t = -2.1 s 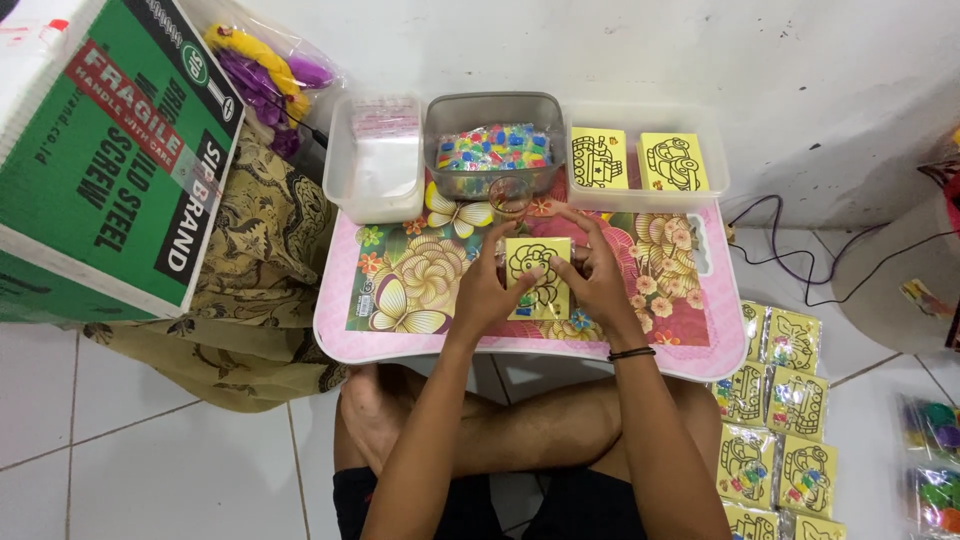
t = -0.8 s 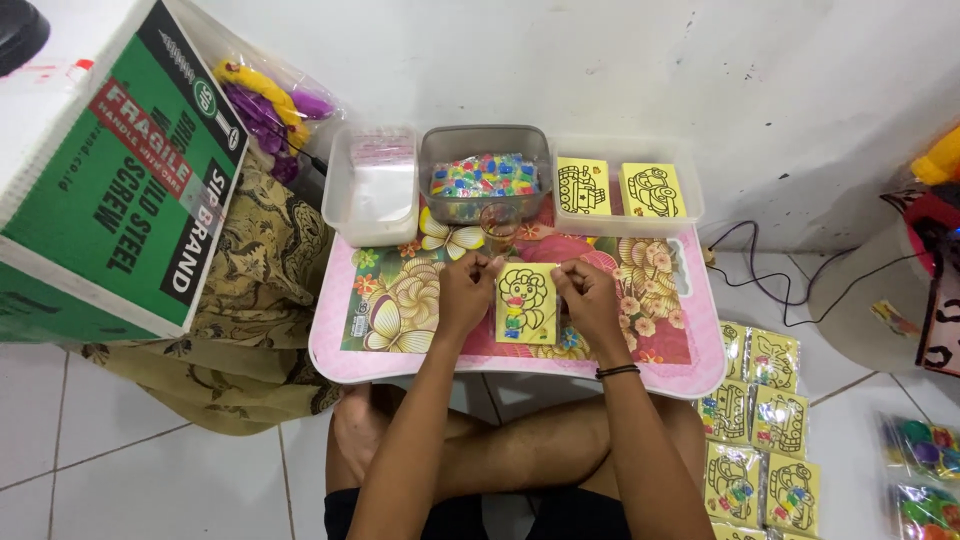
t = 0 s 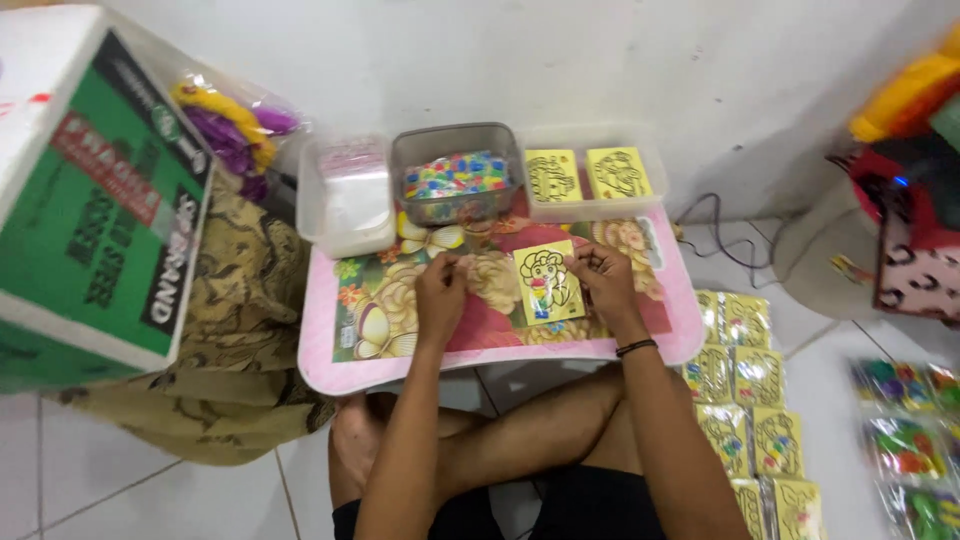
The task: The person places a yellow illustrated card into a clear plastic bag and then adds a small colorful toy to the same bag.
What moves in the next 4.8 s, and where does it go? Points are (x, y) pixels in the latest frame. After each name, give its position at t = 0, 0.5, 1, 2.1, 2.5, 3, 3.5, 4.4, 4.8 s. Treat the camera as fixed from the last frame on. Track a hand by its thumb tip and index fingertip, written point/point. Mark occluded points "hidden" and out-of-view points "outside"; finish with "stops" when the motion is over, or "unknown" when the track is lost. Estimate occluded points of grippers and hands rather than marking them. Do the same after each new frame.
bagged yellow cartoon card with colorful toy: (549, 282) (774, 321) (799, 420) (775, 445) (779, 446) stops
right hand: (566, 259)/(573, 260) (802, 306)/(808, 308) (820, 406)/(833, 407) (758, 442)/(777, 420) (777, 446)/(794, 421) (769, 528)/(790, 500) (760, 517)/(783, 485) (769, 514)/(780, 490) (723, 528)/(725, 484)

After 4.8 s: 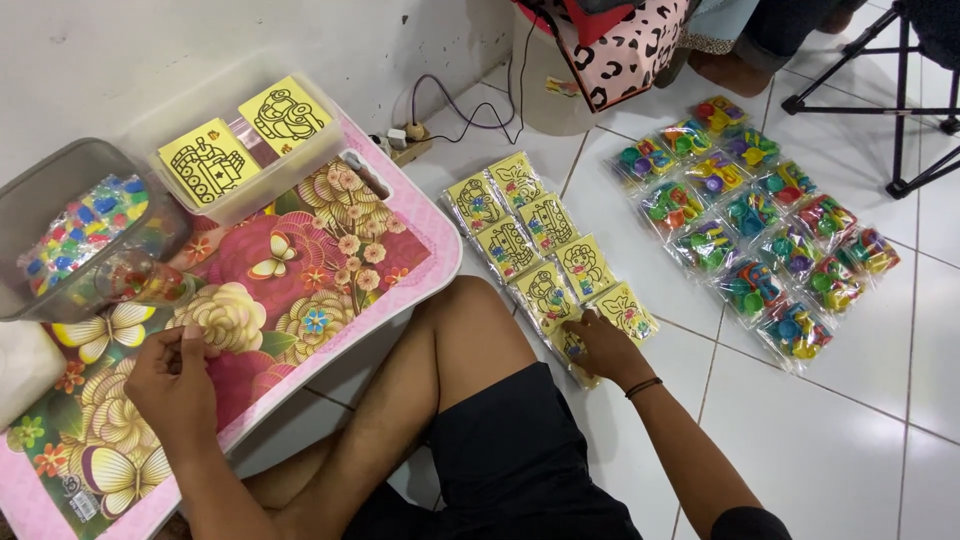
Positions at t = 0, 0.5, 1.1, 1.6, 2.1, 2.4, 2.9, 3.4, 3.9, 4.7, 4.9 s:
left hand: (192, 331)/(195, 334) (195, 330)/(197, 335) (196, 330)/(199, 333) (194, 328)/(195, 333) (196, 327)/(196, 331) (196, 327)/(199, 330) (193, 327)/(196, 332) (195, 327)/(197, 330) (197, 331)/(207, 336) (178, 333)/(193, 334) (163, 342)/(179, 339)
right hand: (580, 359)/(565, 326) (569, 327)/(554, 300) (546, 314)/(519, 286) (572, 329)/(557, 311) (563, 363)/(554, 322) (597, 323)/(595, 306) (607, 325)/(605, 301) (605, 326)/(604, 305) (595, 298)/(595, 285) (229, 281)/(250, 277) (232, 276)/(253, 273)

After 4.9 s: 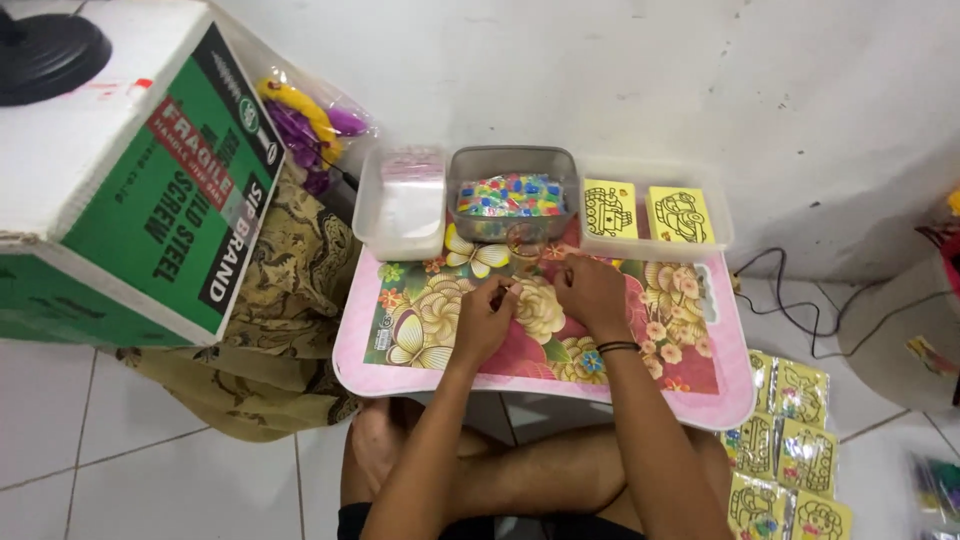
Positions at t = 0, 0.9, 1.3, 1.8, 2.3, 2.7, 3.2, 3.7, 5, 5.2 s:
clear plastic bag: (410, 198) (410, 198) (410, 198) (410, 198) (411, 193) (412, 174) (536, 269) (569, 294) (553, 289) (555, 288)
left hand: (517, 289)/(522, 294) (414, 211)/(414, 212) (418, 222)/(410, 224) (418, 226)/(405, 226) (410, 218)/(399, 208) (394, 178)/(400, 162) (515, 272)/(514, 269) (546, 299)/(551, 292) (515, 275)/(520, 288) (520, 276)/(522, 293)
right hand: (562, 276)/(572, 284) (564, 272)/(576, 284) (564, 272)/(572, 284) (563, 271)/(571, 285) (566, 270)/(574, 283) (573, 265)/(576, 280) (597, 261)/(581, 275) (571, 285)/(572, 284) (593, 268)/(592, 278) (599, 265)/(597, 280)

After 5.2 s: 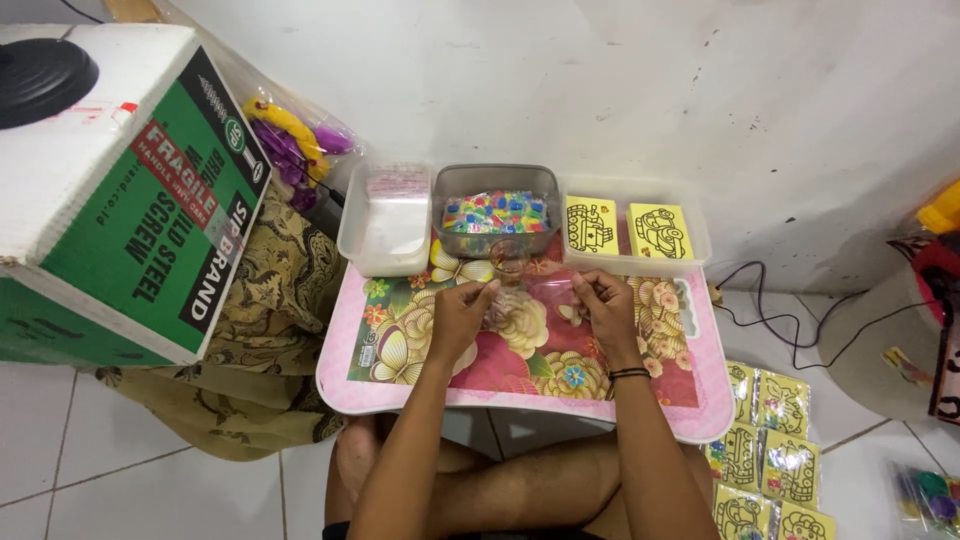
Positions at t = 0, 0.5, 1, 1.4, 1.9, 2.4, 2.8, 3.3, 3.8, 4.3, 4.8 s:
left hand: (497, 287)/(499, 304) (502, 289)/(495, 315) (507, 291)/(504, 316) (505, 294)/(502, 313) (503, 296)/(507, 301) (502, 298)/(502, 301) (510, 305)/(509, 311) (505, 300)/(509, 309) (515, 310)/(516, 311) (498, 296)/(509, 318) (509, 316)/(507, 319)
right hand: (574, 276)/(573, 291) (579, 276)/(578, 292) (578, 284)/(569, 311) (564, 284)/(567, 310) (570, 283)/(562, 292) (570, 283)/(569, 298) (573, 276)/(561, 309) (571, 288)/(560, 317) (559, 292)/(535, 285) (566, 295)/(537, 290) (567, 289)/(545, 321)

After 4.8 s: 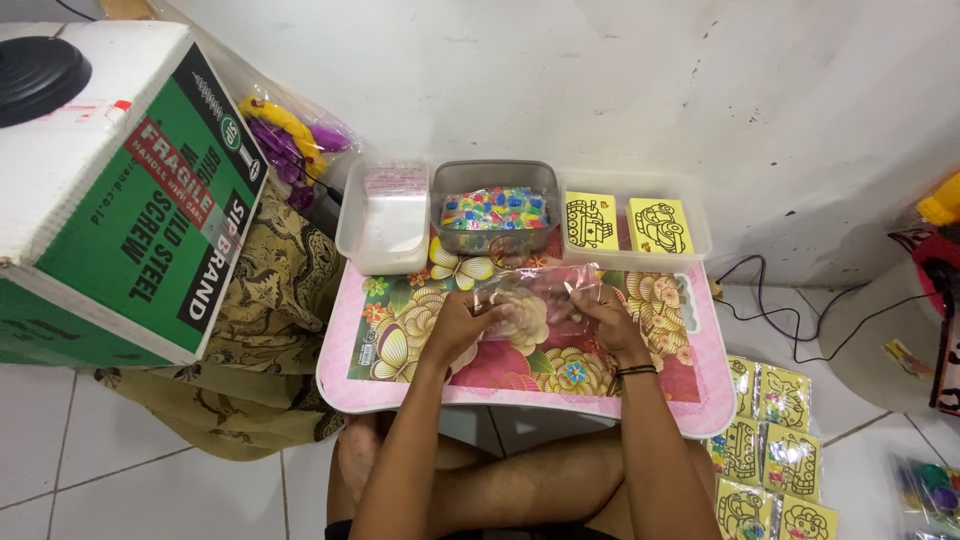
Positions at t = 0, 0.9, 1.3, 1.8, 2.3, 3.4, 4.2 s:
clear plastic bag: (540, 297) (525, 286) stops
yellow card with car drawing: (658, 226) (658, 226) (658, 226) (670, 223) (672, 221) (677, 221) hidden
left hand: (508, 312)/(506, 316) (498, 293)/(501, 298) stops
right hand: (566, 284)/(545, 317) (632, 257)/(629, 269) (644, 232)/(658, 233) (627, 215)/(643, 238) (628, 212)/(649, 237) (649, 225)/(638, 235) (678, 203)/(667, 197)

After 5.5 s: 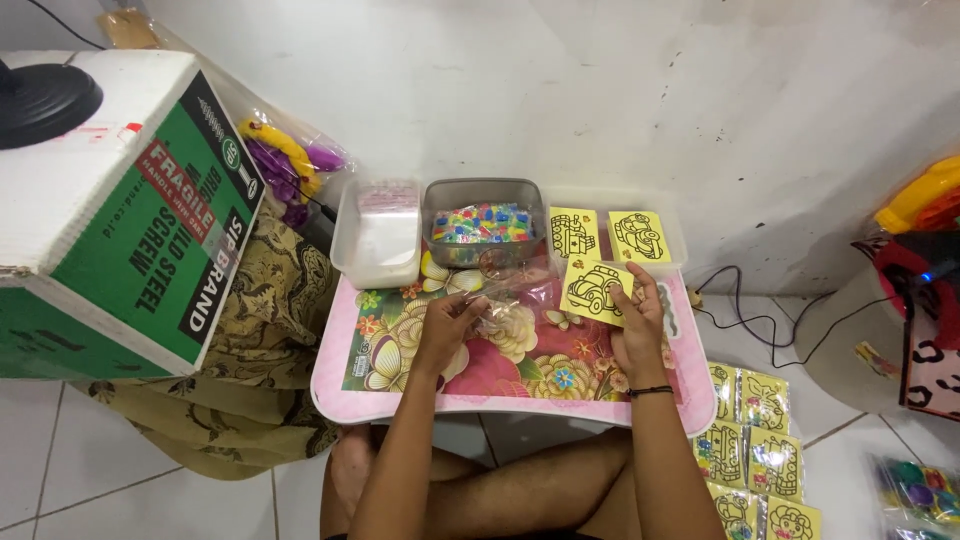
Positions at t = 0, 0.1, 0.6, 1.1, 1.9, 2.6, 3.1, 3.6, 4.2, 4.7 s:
clear plastic bag: (513, 300) (513, 300) (514, 305) (523, 302) stops
yellow card with car drawing: (595, 289) (594, 291) (584, 299) (580, 303) (572, 305) (544, 305) (533, 303) (530, 303) (524, 305) (520, 307)
left hand: (484, 300)/(486, 303) (487, 301)/(489, 304) (498, 305)/(495, 303) (493, 307)/(500, 310) (499, 311)/(506, 317) (500, 309)/(507, 315) (501, 315)/(496, 319) (497, 312)/(493, 323) (497, 310)/(490, 327) (502, 312)/(481, 331)
right hand: (617, 289)/(633, 267) (615, 288)/(630, 267) (608, 290)/(619, 265) (591, 297)/(609, 265) (581, 303)/(601, 266) (580, 297)/(585, 282) (576, 299)/(576, 285) (574, 300)/(572, 288) (571, 302)/(566, 291) (569, 304)/(562, 293)

